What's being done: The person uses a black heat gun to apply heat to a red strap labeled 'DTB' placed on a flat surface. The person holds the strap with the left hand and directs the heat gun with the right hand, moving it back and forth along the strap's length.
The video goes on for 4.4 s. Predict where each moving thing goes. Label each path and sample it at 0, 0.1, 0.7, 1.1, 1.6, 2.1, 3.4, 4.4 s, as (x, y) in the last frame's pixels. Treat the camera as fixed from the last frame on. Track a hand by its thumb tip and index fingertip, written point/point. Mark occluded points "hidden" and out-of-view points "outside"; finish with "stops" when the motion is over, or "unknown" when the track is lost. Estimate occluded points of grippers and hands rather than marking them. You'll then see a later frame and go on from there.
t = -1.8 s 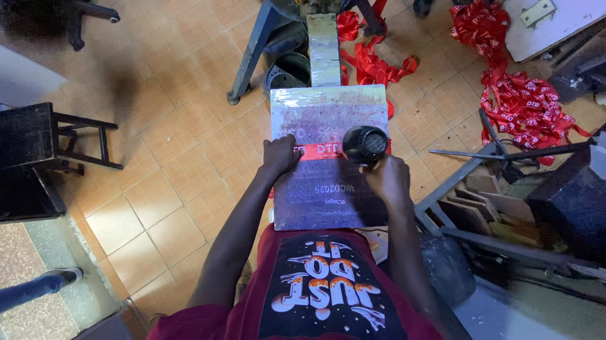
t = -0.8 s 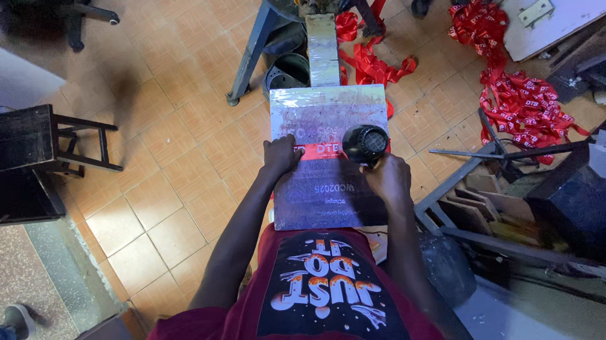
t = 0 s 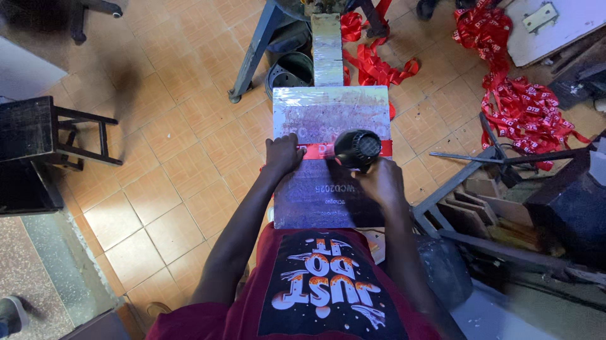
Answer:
black heat gun: (357, 149) (368, 150) (363, 139) (361, 143) (368, 143) (359, 143) (370, 143) (360, 146)
left hand: (303, 151)/(294, 145) (304, 152)/(296, 146) (310, 155)/(306, 150) (300, 150)/(295, 147) (300, 147)/(298, 146) (302, 149)/(298, 145) (301, 149)/(299, 145) (287, 149)/(284, 145)
right hand: (353, 174)/(367, 172) (363, 172)/(376, 172) (361, 161)/(373, 160) (358, 167)/(371, 166) (367, 167)/(378, 166) (360, 167)/(370, 163) (366, 168)/(379, 166) (356, 170)/(368, 167)

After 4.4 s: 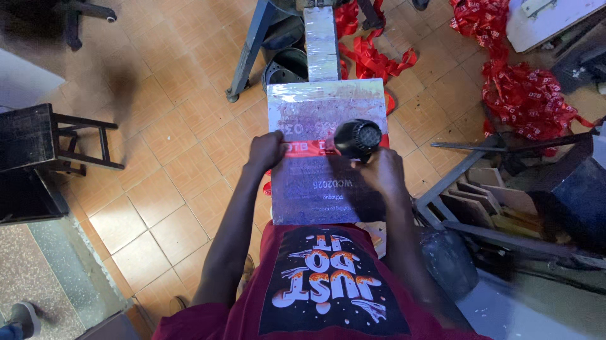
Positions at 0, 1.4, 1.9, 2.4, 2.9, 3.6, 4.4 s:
black heat gun: (357, 140) (366, 142) (347, 139) (360, 137) (355, 142) (382, 136) (355, 141)
red DTB strap: (322, 147) (328, 148) (316, 149) (326, 148) (320, 149) (335, 148) (320, 150)
left hand: (285, 147)/(281, 142) (307, 152)/(298, 139) (305, 150)/(298, 140) (305, 150)/(298, 141) (306, 151)/(299, 141) (321, 149)/(318, 146) (301, 155)/(294, 145)
right hand: (354, 164)/(367, 161) (367, 167)/(379, 165) (347, 162)/(358, 158) (361, 158)/(370, 156) (355, 167)/(365, 163) (377, 162)/(388, 160) (357, 165)/(367, 161)

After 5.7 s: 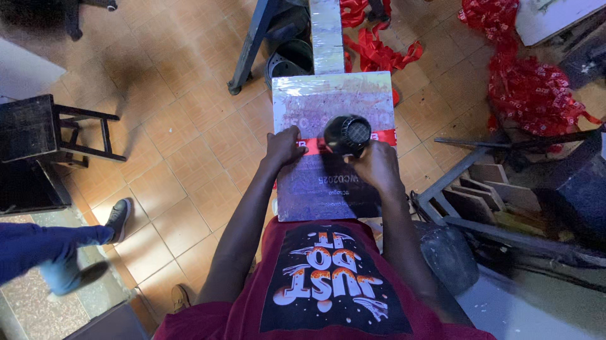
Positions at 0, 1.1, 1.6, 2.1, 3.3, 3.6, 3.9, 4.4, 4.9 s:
black heat gun: (347, 136) (363, 140) (365, 136) (374, 138) (357, 136) (343, 137) (359, 139) (355, 134) (373, 137)
red DTB strap: (316, 145) (328, 144) (331, 145) (331, 143) (325, 145) (315, 146) (325, 145) (322, 144) (335, 143)
left hand: (304, 151)/(298, 139) (308, 150)/(301, 138) (323, 146)/(318, 138) (287, 142)/(285, 140) (304, 148)/(297, 136) (304, 150)/(297, 136) (305, 150)/(297, 135) (308, 149)/(298, 134) (310, 149)/(303, 137)
right hand: (348, 158)/(360, 157) (362, 165)/(373, 162) (360, 160)/(372, 157) (369, 163)/(382, 161) (356, 160)/(367, 157) (343, 161)/(355, 156) (359, 165)/(370, 164) (353, 159)/(365, 153) (371, 163)/(383, 159)

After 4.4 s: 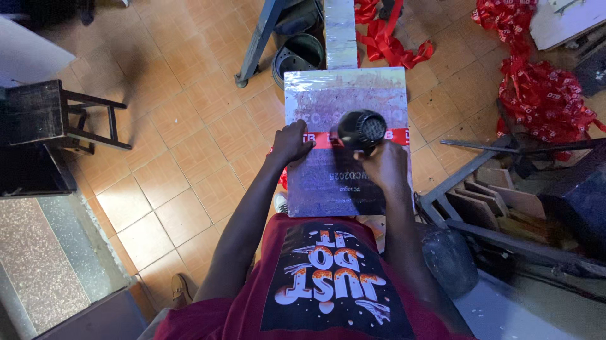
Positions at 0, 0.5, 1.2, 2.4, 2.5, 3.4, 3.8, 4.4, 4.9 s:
black heat gun: (361, 131) (379, 135) (384, 137) (358, 129) (350, 131) (370, 140) (354, 135) (382, 134) (365, 136)
red DTB strap: (327, 140) (340, 139) (340, 141) (325, 141) (320, 141) (331, 142) (321, 142) (340, 144) (330, 142)
left hand: (312, 145)/(304, 130) (315, 145)/(308, 133) (292, 143)/(290, 139) (309, 147)/(303, 133) (309, 147)/(302, 133) (308, 148)/(301, 133) (306, 147)/(300, 135) (328, 143)/(323, 139) (302, 137)/(298, 133)
right hand: (358, 156)/(370, 151) (376, 162)/(388, 158) (378, 161)/(390, 159) (356, 152)/(367, 149) (349, 156)/(361, 153) (369, 165)/(380, 162) (353, 159)/(365, 155) (374, 158)/(387, 156) (362, 160)/(373, 157)

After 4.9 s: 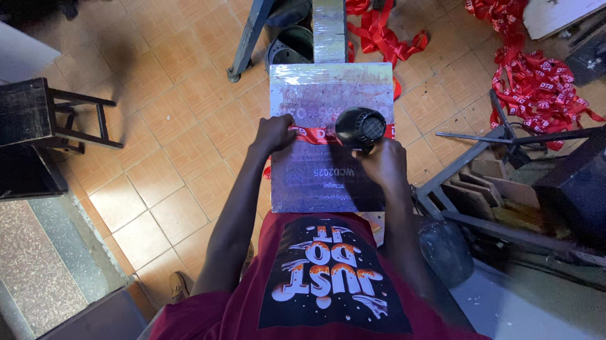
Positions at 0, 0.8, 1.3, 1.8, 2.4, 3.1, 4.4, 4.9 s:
black heat gun: (360, 129) (356, 124) (349, 134) (355, 127) (363, 128) (371, 125) stops
left hand: (296, 131)/(292, 127) (300, 141)/(295, 130) (300, 145)/(295, 130) (300, 145)/(293, 129) (305, 144)/(297, 130) (306, 133)/(305, 129) (301, 145)/(294, 127) (303, 143)/(294, 128)
right hand: (357, 154)/(368, 151) (356, 148)/(367, 146) (350, 156)/(362, 152) (354, 150)/(365, 148) (361, 152)/(372, 153) (368, 150)/(379, 149) (365, 149)/(377, 146) (370, 150)/(381, 149)

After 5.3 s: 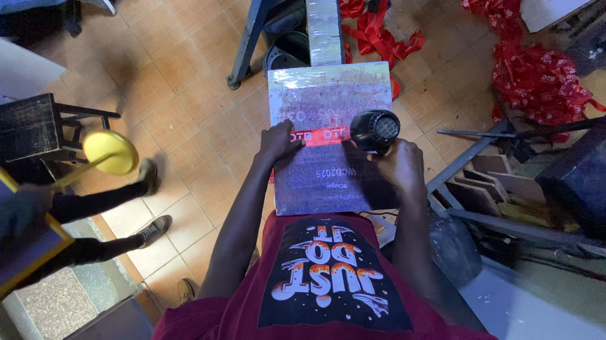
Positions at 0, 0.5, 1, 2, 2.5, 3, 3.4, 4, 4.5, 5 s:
black heat gun: (374, 130) (362, 127) (367, 128) (371, 129) (363, 128) (374, 126) (363, 130) (374, 132) (367, 125) (358, 135)
left hand: (303, 144)/(292, 130) (303, 143)/(292, 130) (303, 144)/(292, 130) (301, 144)/(292, 130) (314, 140)/(310, 132) (316, 139)/(310, 136) (292, 136)/(288, 133) (302, 139)/(295, 133) stops
right hand: (371, 155)/(382, 154) (360, 151)/(372, 150) (364, 152)/(376, 151) (370, 153)/(380, 150) (364, 152)/(374, 150) (372, 150)/(381, 147) (361, 154)/(373, 151) (372, 157)/(382, 156) (366, 150)/(378, 148) (355, 159)/(368, 155)

